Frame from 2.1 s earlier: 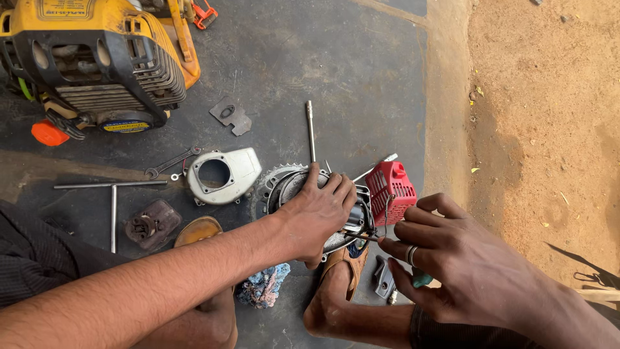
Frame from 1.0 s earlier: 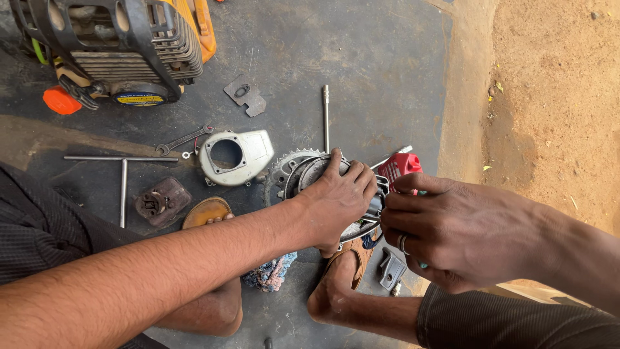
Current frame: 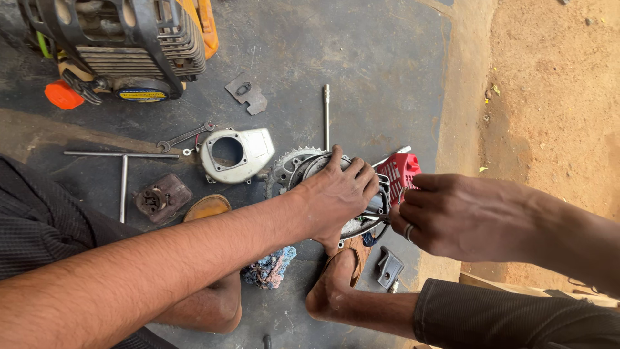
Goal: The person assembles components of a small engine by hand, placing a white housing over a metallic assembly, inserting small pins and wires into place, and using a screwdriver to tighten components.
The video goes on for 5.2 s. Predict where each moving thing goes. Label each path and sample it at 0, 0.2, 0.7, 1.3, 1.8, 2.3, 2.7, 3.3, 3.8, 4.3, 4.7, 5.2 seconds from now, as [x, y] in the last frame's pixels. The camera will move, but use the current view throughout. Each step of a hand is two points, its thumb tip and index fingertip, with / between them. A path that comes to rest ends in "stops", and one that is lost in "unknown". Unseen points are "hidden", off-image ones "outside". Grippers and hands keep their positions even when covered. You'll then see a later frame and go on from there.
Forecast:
teal T-handle screwdriver: [430, 252] [430, 249] [429, 250] [420, 247] [422, 239] [419, 203] [410, 213] [414, 193] [410, 194] [416, 193] [463, 183] [367, 233]
left hand: [326, 256]/[363, 176] [328, 254]/[363, 175] [331, 264]/[353, 178] [327, 259]/[345, 181] [326, 260]/[353, 179] [326, 251]/[357, 176] [322, 249]/[353, 177] [325, 242]/[351, 173] [323, 237]/[353, 170] [328, 235]/[350, 169] [325, 236]/[352, 166] [318, 250]/[365, 162]
right hand: [422, 223]/[409, 219] [420, 219]/[405, 219] [402, 224]/[401, 215] [391, 219]/[412, 220] [383, 254]/[379, 215] [397, 172]/[382, 205] [410, 169]/[403, 219] [398, 162]/[402, 209] [384, 168]/[392, 209] [387, 167]/[395, 208] [462, 134]/[466, 185] [303, 322]/[282, 295]

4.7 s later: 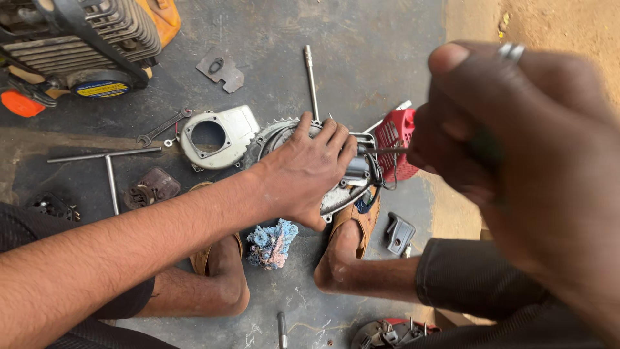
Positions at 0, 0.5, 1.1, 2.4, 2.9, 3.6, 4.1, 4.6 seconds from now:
teal T-handle screwdriver: [455, 148] [350, 219] [303, 251] stops
black wire lead: [395, 173] [395, 173] [395, 173] [394, 172] [393, 172] [416, 174] [431, 170] [421, 177]
left hand: [318, 220]/[337, 140] [313, 235]/[352, 133] [320, 219]/[353, 136] [322, 203]/[346, 153] [320, 203]/[345, 151] [324, 205]/[349, 149] stops
right hand: [443, 89]/[455, 153] [312, 305]/[288, 281] [330, 275]/[335, 265] [370, 187]/[378, 174] [374, 189]/[377, 180] [379, 186]/[381, 176] [384, 194]/[384, 176] [376, 196]/[382, 173]

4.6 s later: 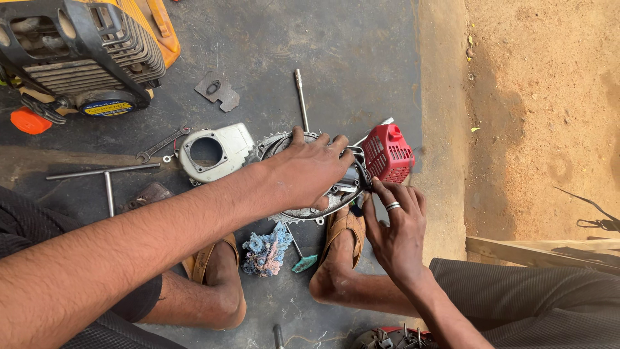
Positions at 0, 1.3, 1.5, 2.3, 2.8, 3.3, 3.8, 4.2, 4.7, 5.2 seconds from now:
black wire lead: [408, 180] [391, 180] [394, 182] [393, 210] [412, 220] [398, 208] [388, 199] [402, 198] [403, 197] [372, 201]
left hand: [321, 209]/[344, 158] [313, 205]/[345, 153] [310, 208]/[344, 156] [353, 208]/[352, 172] [355, 199]/[350, 172] [352, 203]/[349, 170] [346, 202]/[346, 166] [337, 210]/[349, 166] [333, 210]/[342, 163] [331, 205]/[344, 159]
right hand: [369, 200]/[373, 178] [367, 202]/[368, 195] [366, 207]/[371, 197] [379, 236]/[384, 226] [385, 246]/[390, 238] [374, 235]/[382, 226] [373, 232]/[387, 214] [375, 222]/[380, 213] [375, 217]/[382, 211] [371, 212]/[376, 202]

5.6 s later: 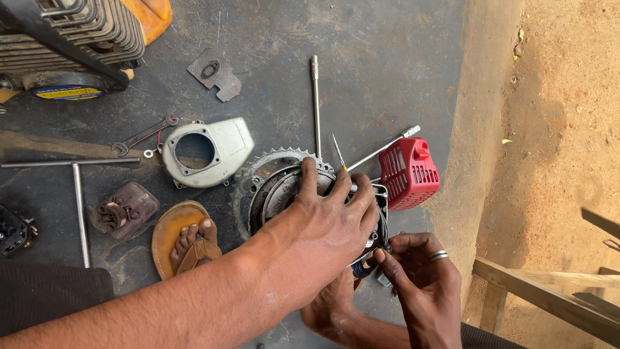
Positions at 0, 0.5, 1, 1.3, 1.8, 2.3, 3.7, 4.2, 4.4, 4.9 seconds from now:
black wire lead: [389, 246] [391, 244] [395, 244] [454, 264] [468, 282] [464, 280] [481, 299] [475, 304] [474, 304] [471, 298]
left hand: [337, 254]/[367, 196] [328, 259]/[364, 193] [323, 258]/[362, 191] [328, 258]/[363, 191] [324, 254]/[362, 191] [324, 245]/[361, 189] [328, 240]/[359, 187] [329, 243]/[362, 186] [328, 238]/[360, 185] [328, 234]/[361, 183]
right hand: [379, 258]/[391, 244] [377, 258]/[390, 241] [388, 253]/[389, 239] [380, 257]/[386, 241] [377, 250]/[385, 238] [376, 246]/[383, 234] [384, 241]/[388, 232] [383, 244]/[386, 235] [380, 247]/[385, 236] [386, 241]/[392, 229]

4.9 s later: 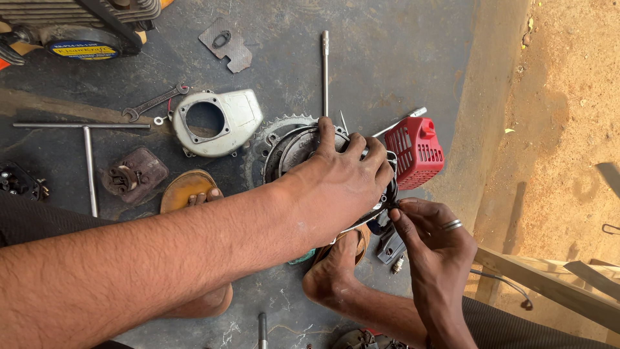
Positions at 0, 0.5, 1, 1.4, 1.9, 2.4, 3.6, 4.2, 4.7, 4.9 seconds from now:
black wire lead: [477, 272] [405, 213] [446, 203] [446, 204] [454, 203] [478, 224] [419, 206] [412, 216] [425, 221] [425, 219]
left hand: [340, 208]/[375, 160] [338, 211]/[375, 159] [339, 214]/[376, 158] [340, 217]/[379, 159] [339, 204]/[376, 153] [333, 202]/[375, 154] [335, 210]/[395, 165] [339, 217]/[384, 158] [262, 105]/[280, 69] [214, 136]/[226, 84]
right hand: [395, 218]/[401, 207] [390, 219]/[399, 204] [393, 218]/[404, 201] [390, 215]/[394, 208] [395, 215]/[397, 202] [392, 208]/[395, 201] [407, 205]/[407, 194] [414, 199]/[414, 192] [423, 186]/[424, 179] [427, 178]/[430, 169]

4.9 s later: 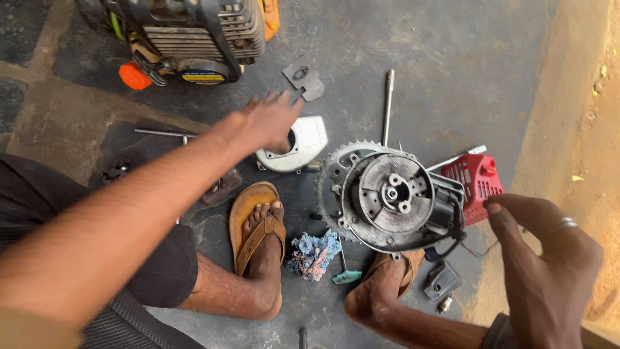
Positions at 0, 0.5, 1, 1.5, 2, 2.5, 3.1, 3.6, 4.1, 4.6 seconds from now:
white engine housing: [294, 144] [281, 141] [300, 117] [410, 60] [537, 173] [545, 190] [557, 195] [526, 192] [514, 190] [513, 188]
black wire lead: [486, 251] [487, 268] [489, 262] [491, 246] [493, 240] [502, 238] [504, 233] [516, 231] [534, 228] [544, 230]
left hand: [281, 150]/[297, 105] [279, 185]/[299, 120] [294, 170]/[299, 94] [324, 145]/[381, 41] [341, 231]/[435, 129] [348, 251]/[445, 150] [346, 240]/[455, 171] [348, 242]/[455, 188] [340, 237]/[452, 191] [342, 236]/[454, 188]
right hand: [492, 210]/[494, 203] [487, 217]/[493, 218] [486, 215]/[497, 211] [517, 204]/[520, 201] [532, 215]/[529, 209] [528, 216]/[525, 205] [465, 229]/[469, 211] [460, 226]/[456, 221] [460, 225]/[458, 215] [460, 221]/[461, 212]

